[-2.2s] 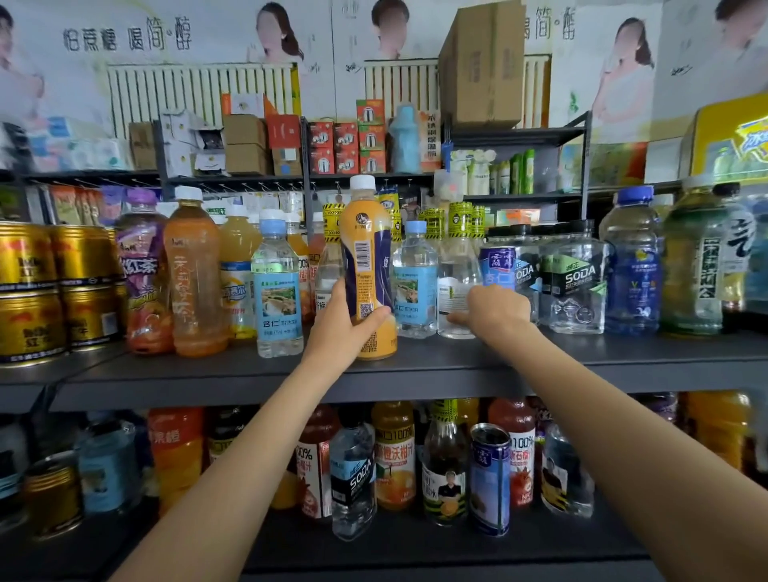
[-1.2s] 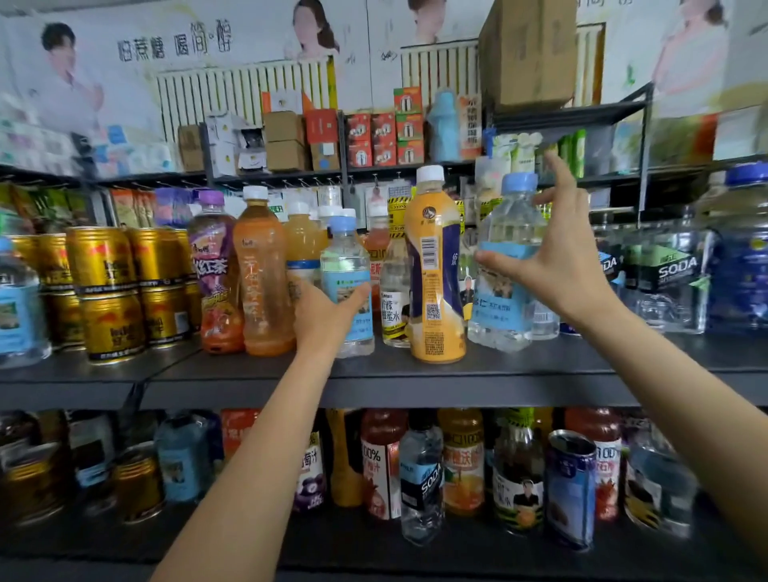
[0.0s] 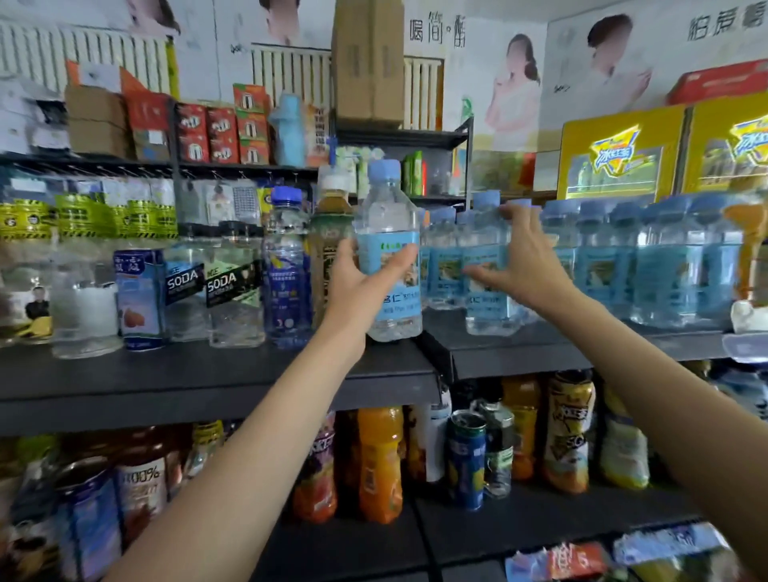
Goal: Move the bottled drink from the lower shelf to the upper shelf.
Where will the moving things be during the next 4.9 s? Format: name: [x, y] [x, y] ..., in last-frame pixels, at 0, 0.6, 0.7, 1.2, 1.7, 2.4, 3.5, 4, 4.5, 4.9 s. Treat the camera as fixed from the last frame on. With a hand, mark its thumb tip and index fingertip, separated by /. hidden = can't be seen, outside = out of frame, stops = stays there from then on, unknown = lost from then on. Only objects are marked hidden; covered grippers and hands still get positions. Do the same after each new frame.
small water bottle with blue cap and label: [490, 264] [496, 265] [488, 265] [464, 262] hidden hidden hidden hidden hidden hidden
small water bottle with blue cap and label: [389, 252] [432, 263] [429, 261] [427, 261] [424, 289] hidden hidden hidden hidden hidden
black-capped sparkling drink bottle with white label: [382, 258] [382, 258] [382, 258] [382, 258] [380, 269] [390, 256] outside outside outside outside
left hand: [411, 248]/[386, 241] [450, 297]/[420, 259] [439, 293]/[401, 245] [404, 284]/[410, 235] [333, 306]/[335, 274] [332, 328]/[316, 273] outside outside outside outside
right hand: [459, 267]/[494, 211] [477, 296]/[494, 197] [470, 297]/[474, 199] [455, 280]/[454, 217] [366, 258]/[386, 199] [359, 257]/[408, 158] outside outside outside outside

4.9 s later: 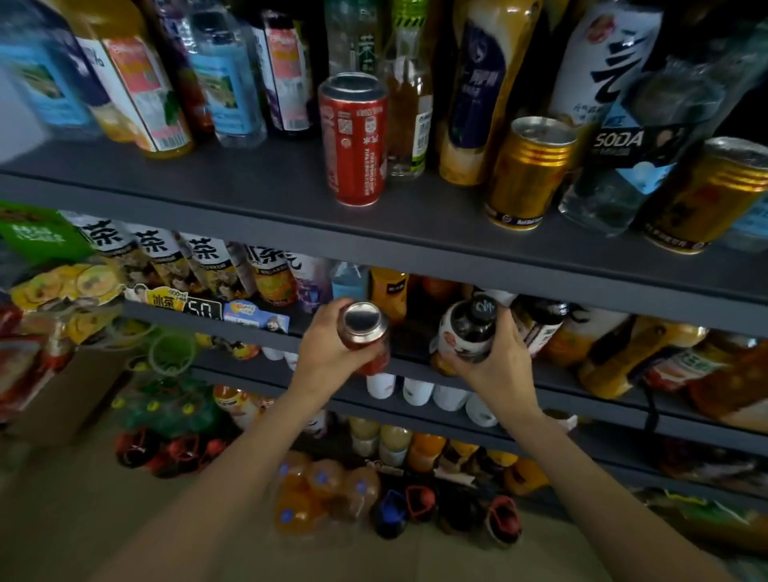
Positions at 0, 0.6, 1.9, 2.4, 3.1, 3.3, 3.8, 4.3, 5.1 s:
black-capped sparkling drink bottle with white label: [466, 332] [445, 294] hidden hidden hidden hidden hidden hidden hidden
red soda can: [365, 336] [297, 336] outside outside outside outside hidden hidden hidden
red soda can: [354, 139] [354, 139] [354, 139] [354, 139] [356, 140] [323, 134] outside outside outside
left hand: [382, 346]/[357, 304] [310, 349]/[298, 299] outside outside outside outside outside outside outside
right hand: [442, 349]/[478, 303] [415, 305]/[444, 305] outside outside [320, 157]/[369, 80] [286, 168]/[297, 73] unknown

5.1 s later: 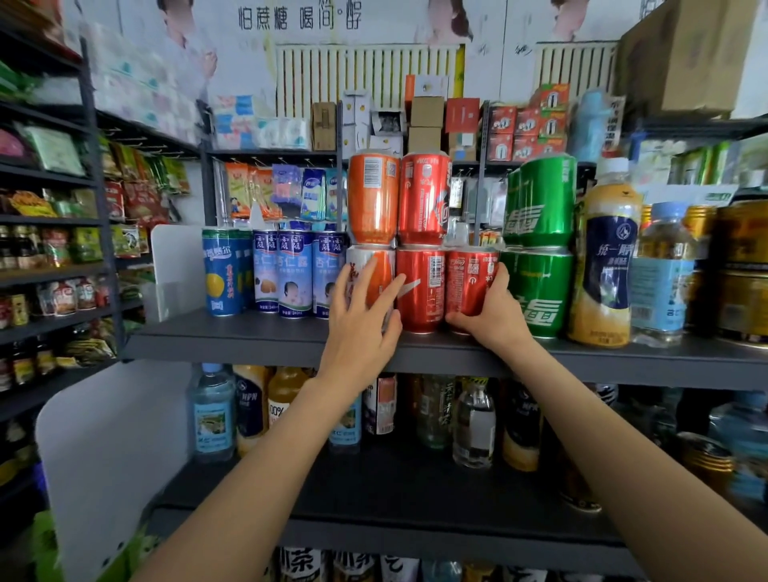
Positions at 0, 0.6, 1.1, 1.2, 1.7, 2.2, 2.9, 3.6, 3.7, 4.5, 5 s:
dark grape juice bottle with white cap: [380, 406] [380, 406] [383, 389] [384, 396] [407, 421] [574, 492] outside outside outside outside outside
left hand: [395, 307]/[401, 271] [328, 482]/[325, 451] [305, 491]/[316, 473] [306, 490]/[318, 470] [306, 490]/[317, 474] [446, 448]/[454, 442] outside outside outside outside outside
right hand: [444, 315]/[495, 262] [392, 467]/[406, 433] [368, 412]/[394, 397] [371, 420]/[399, 401] [379, 445]/[414, 421] [540, 534]/[573, 466] outside outside outside outside outside

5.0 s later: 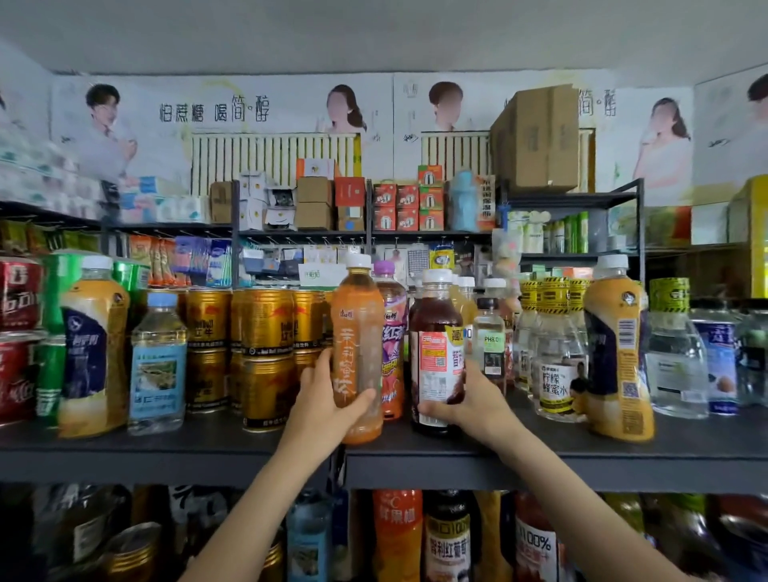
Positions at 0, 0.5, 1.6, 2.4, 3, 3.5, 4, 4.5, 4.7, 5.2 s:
orange tea bottle with white cap: [358, 352] [356, 351] [367, 482] outside outside outside outside outside [705, 580] [671, 566]
left hand: [375, 387]/[334, 338] [378, 386]/[333, 337] [364, 533]/[321, 458] outside outside outside outside outside/[559, 566] outside/[563, 559] outside/[575, 569]
right hand: [416, 407]/[440, 369] [396, 396]/[425, 374] [372, 439]/[376, 399] outside outside outside outside outside/[739, 569] [674, 580]/[696, 538] [638, 577]/[680, 547]

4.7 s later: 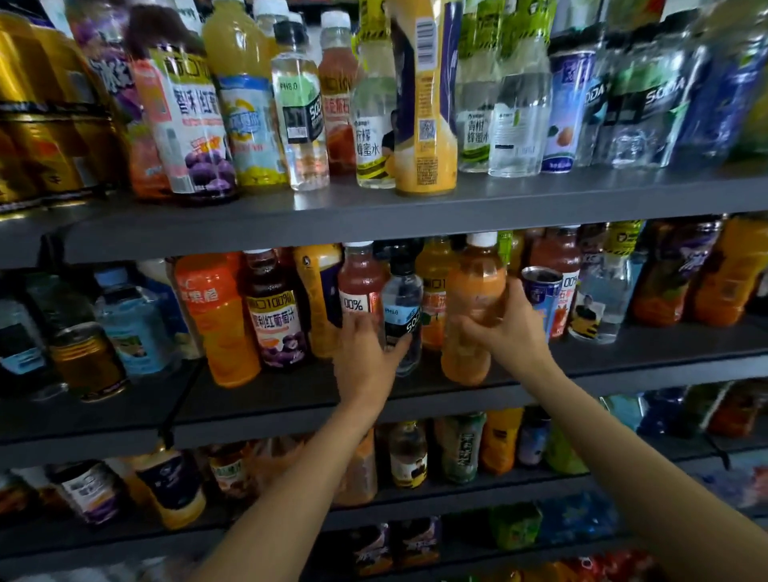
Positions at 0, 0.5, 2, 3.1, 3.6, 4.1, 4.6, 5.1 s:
orange tea bottle with white cap: [473, 312] [458, 308] [642, 282] [642, 282] [642, 282] [642, 282] [642, 282] hidden
clear soda bottle with black and blue label: [402, 312] [401, 313] [592, 107] [571, 108] [571, 108] [571, 108] [571, 108] hidden
blue almond drink can: [569, 110] [569, 110] [569, 110] [560, 116] [718, 174] [522, 360] [410, 373] outside
blue almond drink can: [540, 302] [540, 302] [540, 302] [540, 302] [540, 302] [538, 313] [514, 343] outside
left hand: [406, 329]/[377, 317] [413, 338]/[381, 321] [571, 151]/[551, 139] [534, 147]/[519, 124] [726, 196]/[717, 159] [568, 375]/[524, 339] [433, 395]/[412, 354] outside
right hand: [455, 317]/[488, 285] [435, 321]/[480, 295] [622, 142]/[649, 123] [550, 93]/[581, 49] [748, 96]/[755, 63] [534, 316]/[553, 278] [495, 355]/[514, 291] outside

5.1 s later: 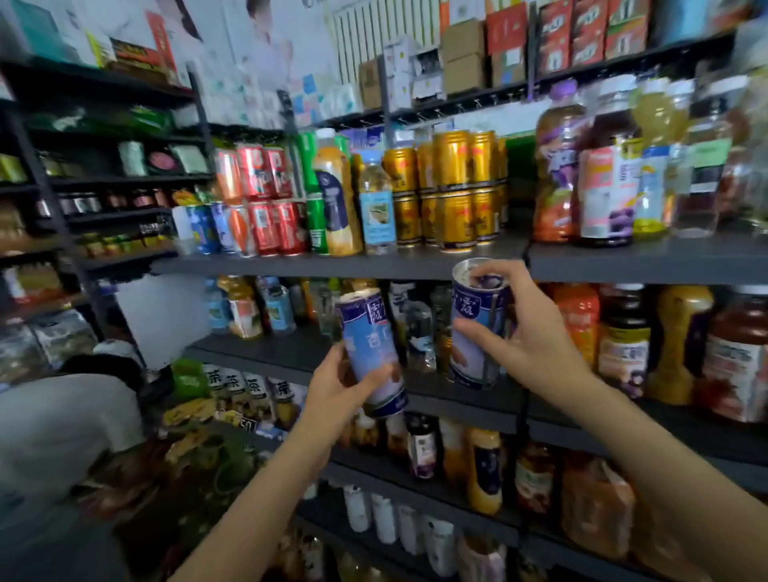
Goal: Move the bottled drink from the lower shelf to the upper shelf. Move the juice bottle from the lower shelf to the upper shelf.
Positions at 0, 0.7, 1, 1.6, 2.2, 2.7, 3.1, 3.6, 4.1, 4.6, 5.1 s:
blue almond drink can: [372, 353] [165, 248] [177, 231] [195, 232] [216, 231] [219, 228] [219, 228] [219, 228] [219, 228] [219, 228] hidden
blue almond drink can: [478, 324] [200, 232] [192, 231] [225, 233] [230, 230] [236, 231] [238, 227] [238, 227] [238, 227] [238, 227] hidden
small water bottle with blue cap and label: hidden [207, 311] [207, 311] [207, 311] [207, 311] [207, 311] [207, 311] [216, 300] [210, 311] [272, 301] [718, 270]
small water bottle with blue cap and label: [277, 305] [277, 305] [277, 305] [277, 305] [277, 305] [277, 305] [277, 305] [286, 310] [281, 315] [343, 350] outside
left hand: [388, 365]/[376, 338] [173, 255]/[165, 239] [180, 240]/[175, 223] [201, 247]/[169, 212] [210, 250]/[193, 215] [206, 246]/[194, 217] [185, 309]/[189, 295] [228, 312]/[209, 300] [223, 321]/[205, 317] [283, 318]/[268, 302] outside/[684, 256]
right hand: [452, 324]/[469, 276] [179, 228]/[181, 204] [170, 223]/[176, 205] [219, 242]/[212, 208] [226, 241]/[212, 206] [234, 248]/[224, 223] [235, 329]/[243, 308] [272, 323]/[299, 311] [263, 335]/[286, 320] [323, 387]/[345, 346] outside

